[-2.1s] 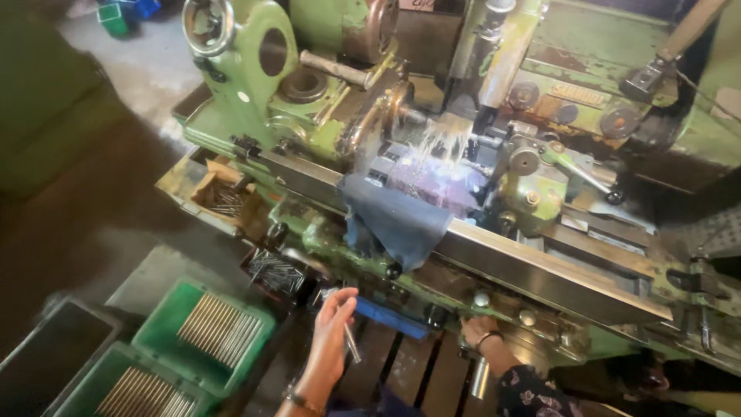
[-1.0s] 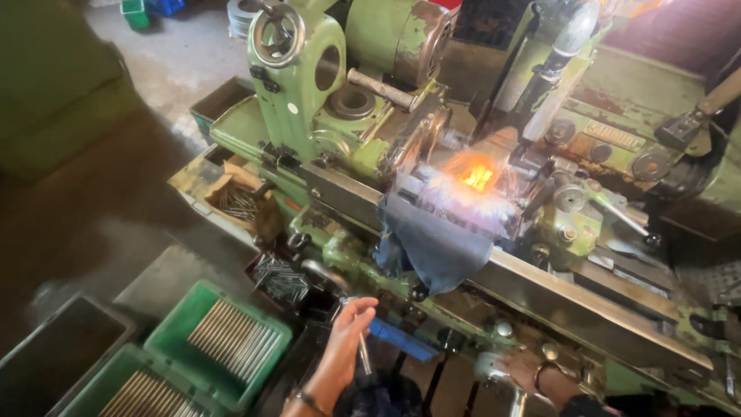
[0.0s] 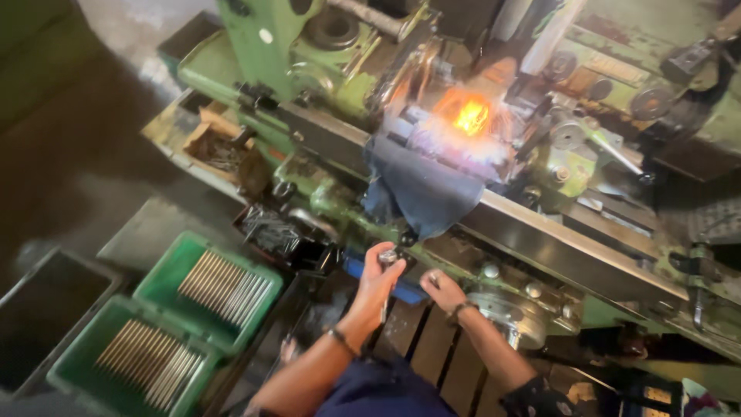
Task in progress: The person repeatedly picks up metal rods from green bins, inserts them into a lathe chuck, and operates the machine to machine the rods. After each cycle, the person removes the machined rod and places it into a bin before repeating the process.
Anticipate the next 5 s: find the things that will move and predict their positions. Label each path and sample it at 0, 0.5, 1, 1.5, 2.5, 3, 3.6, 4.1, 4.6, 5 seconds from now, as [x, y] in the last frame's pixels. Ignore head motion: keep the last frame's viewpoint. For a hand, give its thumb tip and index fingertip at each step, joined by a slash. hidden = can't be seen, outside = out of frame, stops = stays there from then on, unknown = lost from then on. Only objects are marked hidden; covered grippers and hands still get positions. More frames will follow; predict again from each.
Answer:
steel rod: [386, 290] [371, 288] [375, 279] [368, 279] [261, 264] [250, 276] [238, 272] [238, 272] hidden hidden
steel rod: hidden hidden hidden hidden hidden hidden hidden [191, 328] [336, 267] [407, 278]
metal ring clamp (lathe dog): [390, 256] [374, 261] [381, 264] [374, 273] [386, 237] [363, 260] [330, 245] [333, 252] [365, 253] [414, 270]
small metal key wrench: hidden [401, 252] [402, 256] [397, 266] [388, 283] [370, 302] [344, 283] [373, 286] [408, 289] [439, 291]
left hand: [402, 264]/[392, 246] [388, 257]/[382, 256] [395, 259]/[385, 258] [393, 262]/[375, 274] [267, 267]/[272, 256] [254, 271]/[235, 273] [214, 288]/[200, 285] [195, 318]/[193, 314] [329, 238]/[349, 253] [400, 249]/[424, 266]
right hand: [421, 278]/[422, 275] [412, 248]/[402, 253] [413, 250]/[402, 263] [399, 263]/[393, 276] [397, 246]/[399, 247] [377, 264]/[376, 266] [344, 248]/[344, 249] [350, 254]/[348, 255] [383, 263]/[382, 261] [428, 288]/[429, 282]

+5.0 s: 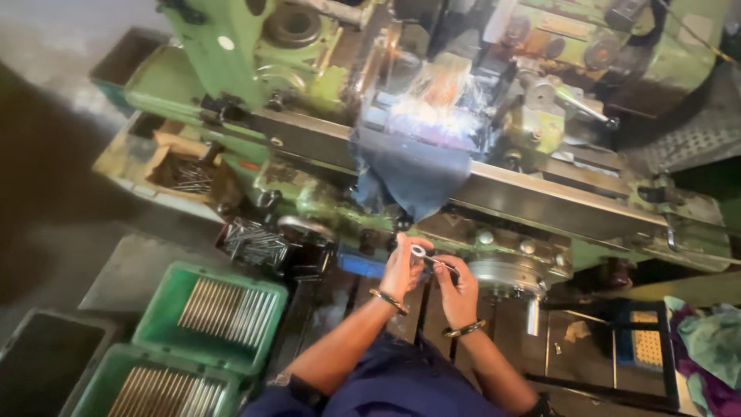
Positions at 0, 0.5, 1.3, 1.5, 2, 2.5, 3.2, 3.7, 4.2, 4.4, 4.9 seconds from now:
steel rod: hidden hidden [456, 74] [456, 74] [456, 74] [456, 74] [456, 74] [456, 74] [456, 74] [456, 74] [448, 94]
steel rod: [413, 261] [448, 259] [464, 267] [467, 266] [462, 258] [460, 290] [486, 284] [448, 282] [454, 137] [479, 64] [452, 83]
metal ring clamp (lathe dog): [419, 251] [453, 250] [467, 261] [469, 259] [468, 246] [477, 255] [486, 256] [435, 241] [433, 111] [452, 48] [429, 79]
metal ring clamp (lathe dog): hidden hidden [432, 64] [432, 64] [432, 64] [432, 64] [432, 64] [432, 64] [432, 64] [432, 64] [421, 89]
small metal key wrench: [447, 266] [477, 267] [491, 273] [493, 271] [515, 287] [509, 275] [524, 256] [515, 235] hidden hidden hidden
tailstock lever with black knob: [584, 107] [584, 107] [584, 107] [584, 107] [584, 107] [584, 107] [584, 107] [584, 107] [583, 109] [568, 109] [559, 123]
left hand: [401, 233]/[426, 246] [441, 234]/[461, 249] [452, 239]/[473, 261] [455, 238]/[478, 261] [459, 225]/[472, 248] [453, 229]/[477, 257] [512, 254]/[499, 256] [441, 243]/[439, 246] [451, 128]/[444, 126] [470, 55]/[469, 60] [443, 77]/[444, 82]
right hand: [437, 266]/[435, 260] [471, 267]/[471, 260] [487, 273]/[484, 267] [489, 273]/[484, 269] [533, 270]/[513, 280] [505, 273]/[512, 264] [518, 255]/[524, 246] [511, 234]/[512, 238] [615, 120]/[613, 115] [584, 115]/[588, 114] [577, 131]/[581, 138]

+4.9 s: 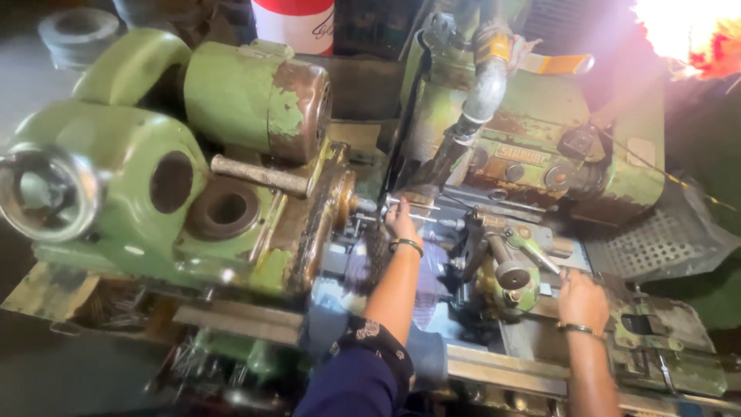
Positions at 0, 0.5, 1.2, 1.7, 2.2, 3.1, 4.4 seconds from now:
steel rod: [411, 215] [392, 230] [399, 235] [398, 240] [398, 240] [413, 232] outside
steel rod: [415, 205] [412, 220] [405, 225] [413, 220] [411, 222] [409, 211] [443, 242]
metal ring clamp (lathe dog): [389, 200] [387, 217] [385, 219] [383, 216] [381, 216] [380, 206] [410, 234]
metal ring clamp (lathe dog): [381, 212] [373, 225] [372, 225] [372, 226] [369, 226] [373, 217] outside
tailstock lever with black knob: [540, 256] [537, 259] [541, 263] [538, 260] [538, 262] [555, 250] [589, 282]
left hand: [404, 199]/[406, 202] [400, 210]/[401, 212] [397, 211]/[396, 214] [395, 214]/[397, 212] [394, 212]/[397, 211] [400, 206]/[401, 206] outside
right hand: [563, 273]/[567, 279] [560, 278]/[566, 286] [561, 280]/[567, 286] [556, 278]/[562, 288] [557, 277]/[562, 280] [583, 268]/[585, 256] outside

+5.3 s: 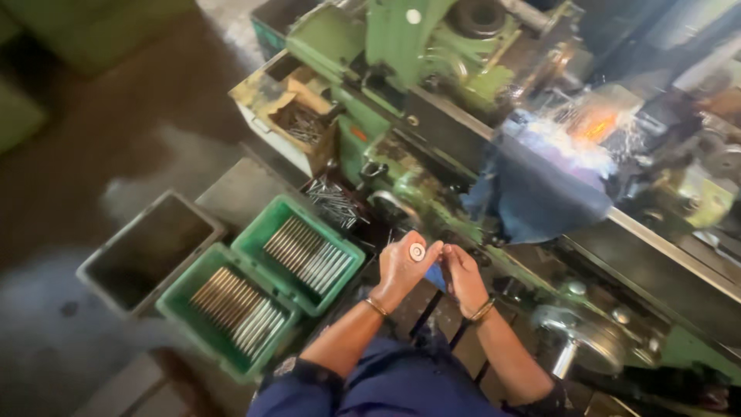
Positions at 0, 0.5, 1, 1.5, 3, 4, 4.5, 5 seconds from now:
steel rod: [416, 254] [363, 231] [337, 251] [325, 251] hidden hidden hidden hidden
steel rod: hidden hidden hidden hidden [354, 240] [506, 310] [507, 333] [537, 344]
metal ring clamp (lathe dog): [418, 251] [370, 231] [420, 243] [418, 263] [415, 246] [519, 318] [541, 309] [563, 318]
small metal key wrench: hidden hidden hidden hidden hidden [505, 369] [575, 336] [597, 337]
left hand: [441, 247]/[421, 253] [379, 224]/[368, 228] [335, 254]/[335, 256] [325, 244]/[309, 247] [349, 225]/[362, 234] [522, 297]/[523, 301] [523, 275]/[537, 309] [551, 286]/[561, 317]
right hand: [450, 248]/[439, 262] [395, 239]/[390, 242] [435, 254]/[434, 255] [433, 270]/[431, 271] [438, 256]/[434, 255] [538, 327]/[520, 328] [572, 343]/[579, 339] [593, 342]/[605, 338]

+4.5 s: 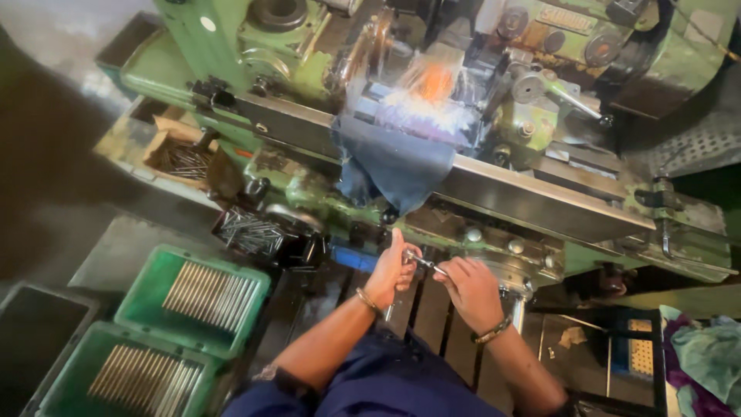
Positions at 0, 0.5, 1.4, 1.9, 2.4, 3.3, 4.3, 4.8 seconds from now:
steel rod: hidden hidden hidden hidden hidden [443, 63] [453, 78] [452, 83]
steel rod: [396, 290] [422, 289] [446, 243] [397, 279] [352, 246] [459, 62] hidden hidden
metal ring clamp (lathe dog): [412, 256] [434, 257] [453, 231] [378, 255] [322, 234] [434, 44] hidden hidden
small metal key wrench: [439, 270] [457, 263] [489, 236] [501, 239] [532, 239] hidden hidden hidden
tailstock lever with black knob: [579, 103] [579, 103] [579, 103] [579, 103] [579, 103] [561, 104] [558, 112] [557, 113]
left hand: [393, 231]/[415, 257] [417, 232]/[436, 256] [479, 230]/[463, 229] [392, 253]/[393, 257] [346, 241]/[338, 230] [450, 49]/[452, 58] [445, 68]/[445, 77] [442, 74]/[443, 80]
right hand: [437, 277]/[443, 271] [455, 269]/[464, 261] [483, 231]/[486, 228] [496, 243]/[490, 244] [524, 239]/[517, 238] [578, 109]/[582, 114] [575, 119]/[577, 126] [573, 119]/[576, 128]

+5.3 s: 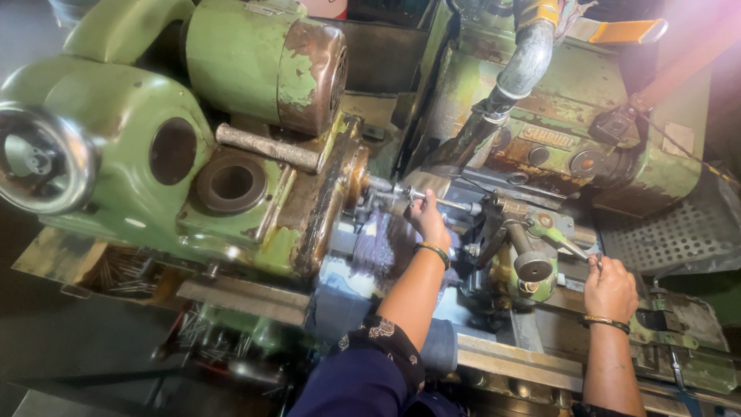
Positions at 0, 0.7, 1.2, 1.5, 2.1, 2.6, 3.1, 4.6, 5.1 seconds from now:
steel rod: [443, 202] [418, 217] [418, 218] [418, 218] [421, 220] [498, 287] outside outside outside
steel rod: hidden [428, 197] [427, 197] [426, 199] [417, 198] [446, 199] [446, 199] hidden hidden
metal ring clamp (lathe dog): [402, 193] [393, 203] [391, 204] [391, 203] [393, 204] [547, 261] outside outside outside
metal ring clamp (lathe dog): hidden [399, 186] [400, 192] [398, 191] [392, 190] [414, 193] [414, 193] hidden hidden
tailstock lever with black knob: [570, 244] [563, 246] [562, 248] [561, 249] [592, 250] [592, 250] [592, 250] hidden hidden
left hand: [429, 190]/[430, 196] [420, 188]/[422, 193] [414, 193]/[413, 191] [413, 193]/[414, 192] [414, 189]/[411, 189] [502, 260]/[503, 248] outside/[506, 405] outside outside
right hand: [591, 259]/[594, 265] [585, 264]/[592, 273] [583, 263]/[589, 273] [583, 265]/[588, 277] [673, 332]/[665, 316] [574, 398]/[574, 392] [562, 393]/[564, 382] outside outside

